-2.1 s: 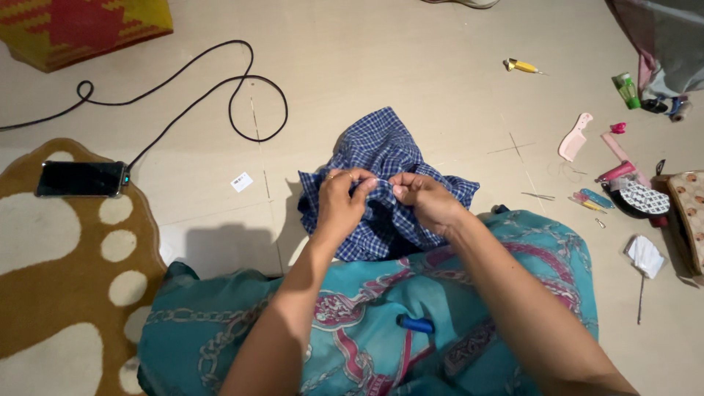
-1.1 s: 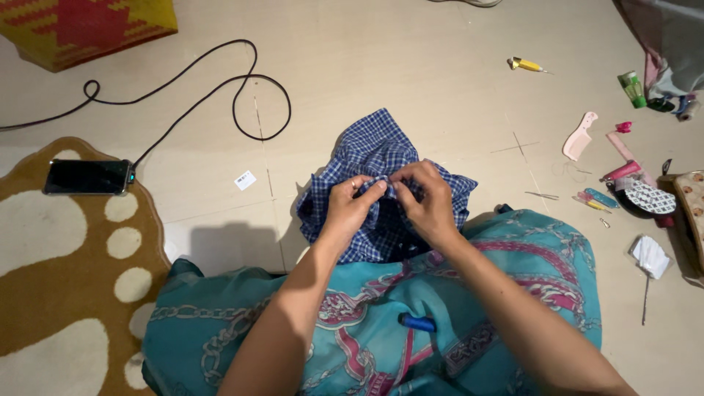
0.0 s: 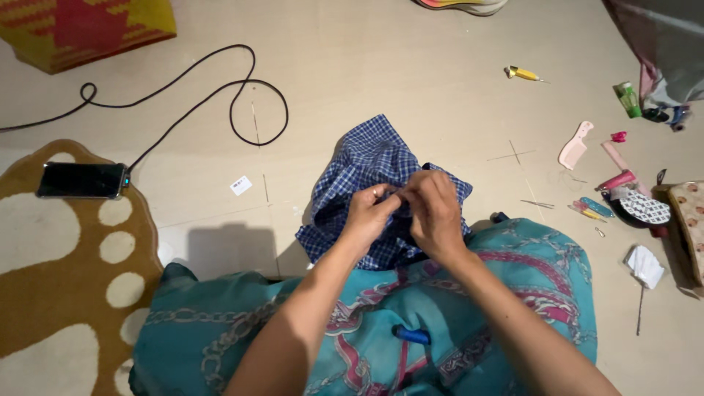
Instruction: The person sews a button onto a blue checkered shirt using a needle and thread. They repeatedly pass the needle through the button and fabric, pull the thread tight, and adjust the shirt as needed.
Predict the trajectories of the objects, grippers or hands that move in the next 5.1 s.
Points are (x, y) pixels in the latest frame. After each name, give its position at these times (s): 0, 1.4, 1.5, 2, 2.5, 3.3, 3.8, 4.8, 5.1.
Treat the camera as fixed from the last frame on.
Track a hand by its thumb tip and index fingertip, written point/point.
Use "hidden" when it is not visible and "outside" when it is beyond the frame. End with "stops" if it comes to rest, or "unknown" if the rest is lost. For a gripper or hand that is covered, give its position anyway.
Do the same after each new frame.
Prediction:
sewing needle with thread: (401, 191) (386, 205) (388, 203) (389, 203) (391, 202) (383, 205) (383, 212) (394, 202) (409, 196)
left hand: (401, 196)/(404, 197) (295, 215)/(293, 213) (295, 214)/(294, 213) (292, 217)/(283, 208) (261, 211)/(260, 215) (298, 221)/(300, 225) (303, 193)/(301, 191) (390, 203)/(389, 196) (402, 221)/(394, 210)
right hand: (412, 194)/(412, 190) (390, 206)/(385, 199) (392, 205)/(387, 197) (392, 204)/(387, 197) (394, 202)/(389, 195) (386, 207)/(382, 202) (385, 211)/(380, 205) (399, 205)/(397, 200) (415, 198)/(414, 193)

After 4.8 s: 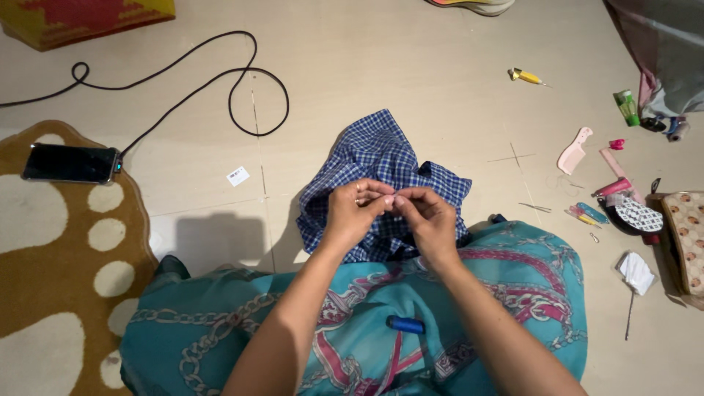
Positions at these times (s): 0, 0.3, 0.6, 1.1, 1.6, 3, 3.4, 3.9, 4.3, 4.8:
sewing needle with thread: (394, 197) (410, 192) (412, 192) (404, 193) (404, 195) (405, 193) (405, 194) (404, 196) stops
left hand: (390, 197)/(390, 190) (401, 217)/(393, 205) (393, 206)/(394, 205) (396, 192)/(396, 191) (398, 197)/(398, 193) (391, 189)/(392, 187) (389, 189)/(389, 187) (390, 194)/(390, 191) stops
right hand: (399, 200)/(398, 195) (416, 193)/(415, 189) (417, 193)/(416, 189) (410, 196)/(409, 190) (408, 198)/(407, 192) (408, 198)/(407, 190) (412, 197)/(410, 192) (412, 200)/(410, 194) (409, 200)/(408, 196) (405, 201)/(403, 201)

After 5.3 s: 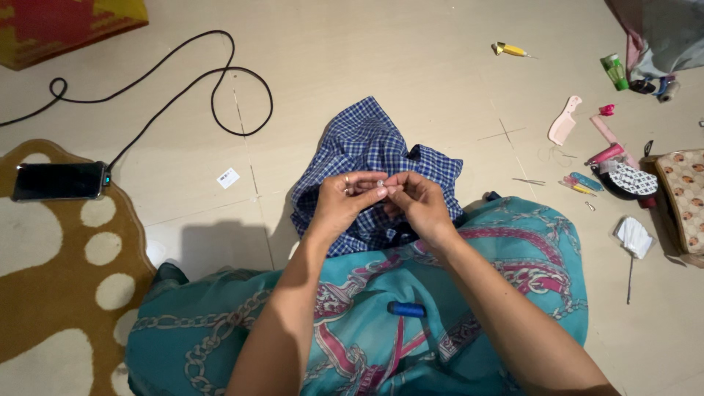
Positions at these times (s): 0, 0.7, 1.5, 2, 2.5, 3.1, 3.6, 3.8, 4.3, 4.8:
sewing needle with thread: (386, 188) (386, 185) (394, 181) (386, 183) (388, 187) (387, 185) (383, 181) (384, 183) (407, 149) (416, 140)
small white button: (381, 184) (383, 185) (371, 177) (376, 180) (379, 182) (382, 183) (381, 183) (382, 187) (384, 194) (375, 200)
left hand: (384, 191)/(384, 175) (379, 188)/(379, 178) (373, 182)/(375, 171) (379, 186)/(382, 175) (382, 188)/(386, 177) (383, 188)/(386, 178) (382, 189)/(382, 181) (382, 192)/(383, 183) (386, 205)/(386, 186) (377, 206)/(368, 194)
right hand: (390, 187)/(386, 187) (393, 186)/(389, 185) (401, 179)/(395, 178) (392, 182)/(387, 180) (390, 186)/(386, 186) (389, 186)/(382, 186) (390, 183)/(385, 175) (389, 184)/(384, 181) (414, 147)/(410, 145) (424, 138)/(419, 136)

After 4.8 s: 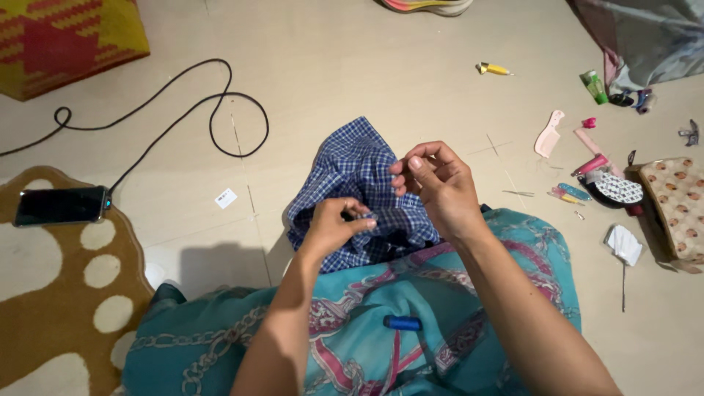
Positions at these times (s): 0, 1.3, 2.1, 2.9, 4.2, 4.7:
sewing needle with thread: (407, 161) (449, 141) (518, 104) (373, 211) (425, 164) (470, 153)
left hand: (374, 223)/(365, 212) (362, 207)/(365, 206) (374, 219)/(372, 212) stops
right hand: (415, 159)/(409, 157) (453, 139)/(452, 137) (527, 103)/(528, 100) (377, 217)/(371, 208) (429, 164)/(427, 164) (475, 150)/(475, 150)

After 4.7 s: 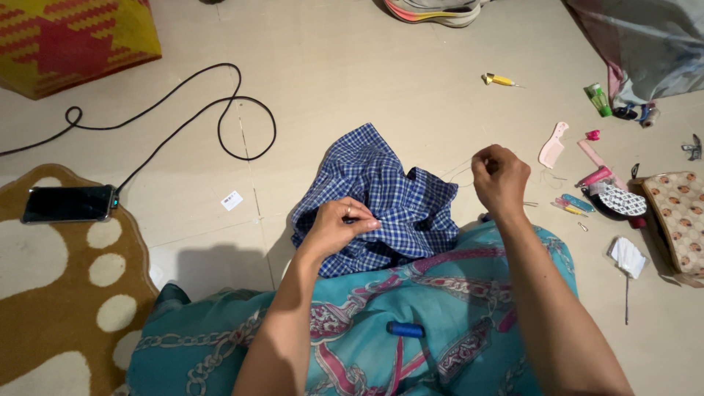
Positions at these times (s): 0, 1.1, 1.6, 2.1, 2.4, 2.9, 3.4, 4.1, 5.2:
sewing needle with thread: (474, 162) (376, 214) (385, 200) (402, 184) (409, 182) (419, 179) (427, 176) (428, 174) (422, 174)
left hand: (377, 225)/(375, 220) (374, 224)/(372, 218) (375, 223)/(373, 217) (376, 222)/(375, 217) (374, 231)/(378, 212) (358, 207)/(356, 207) (348, 221)/(350, 211) (334, 209)/(344, 198) (383, 215)/(380, 214)
right hand: (479, 159)/(479, 159) (382, 222)/(376, 207) (391, 204)/(388, 198) (405, 188)/(403, 183) (413, 184)/(411, 181) (421, 182)/(420, 181) (430, 179)/(427, 176) (431, 175)/(429, 174) (425, 176)/(424, 175)

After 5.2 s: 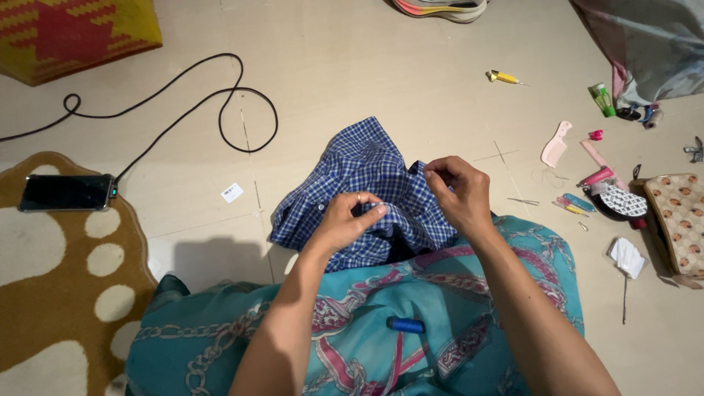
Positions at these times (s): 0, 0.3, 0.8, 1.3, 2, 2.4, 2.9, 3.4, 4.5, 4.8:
sewing needle with thread: (426, 169) (424, 170) (425, 170) (423, 172) (424, 174) (427, 176) (425, 170) (378, 205) (386, 210) (385, 212)
left hand: (384, 210)/(381, 209) (385, 209)/(382, 207) (390, 214)/(378, 203) (383, 211)/(377, 203) (376, 207)/(374, 200) (376, 203)/(374, 201) (374, 204)/(371, 203) (375, 204)/(372, 199) (353, 184)/(357, 195) (384, 217)/(379, 209)
right hand: (428, 172)/(427, 171) (428, 173)/(426, 172) (428, 174)/(426, 173) (428, 174)/(425, 174) (427, 178)/(425, 177) (430, 180)/(427, 179) (428, 177)/(427, 165) (382, 208)/(385, 206) (387, 212)/(392, 214) (387, 213)/(390, 213)

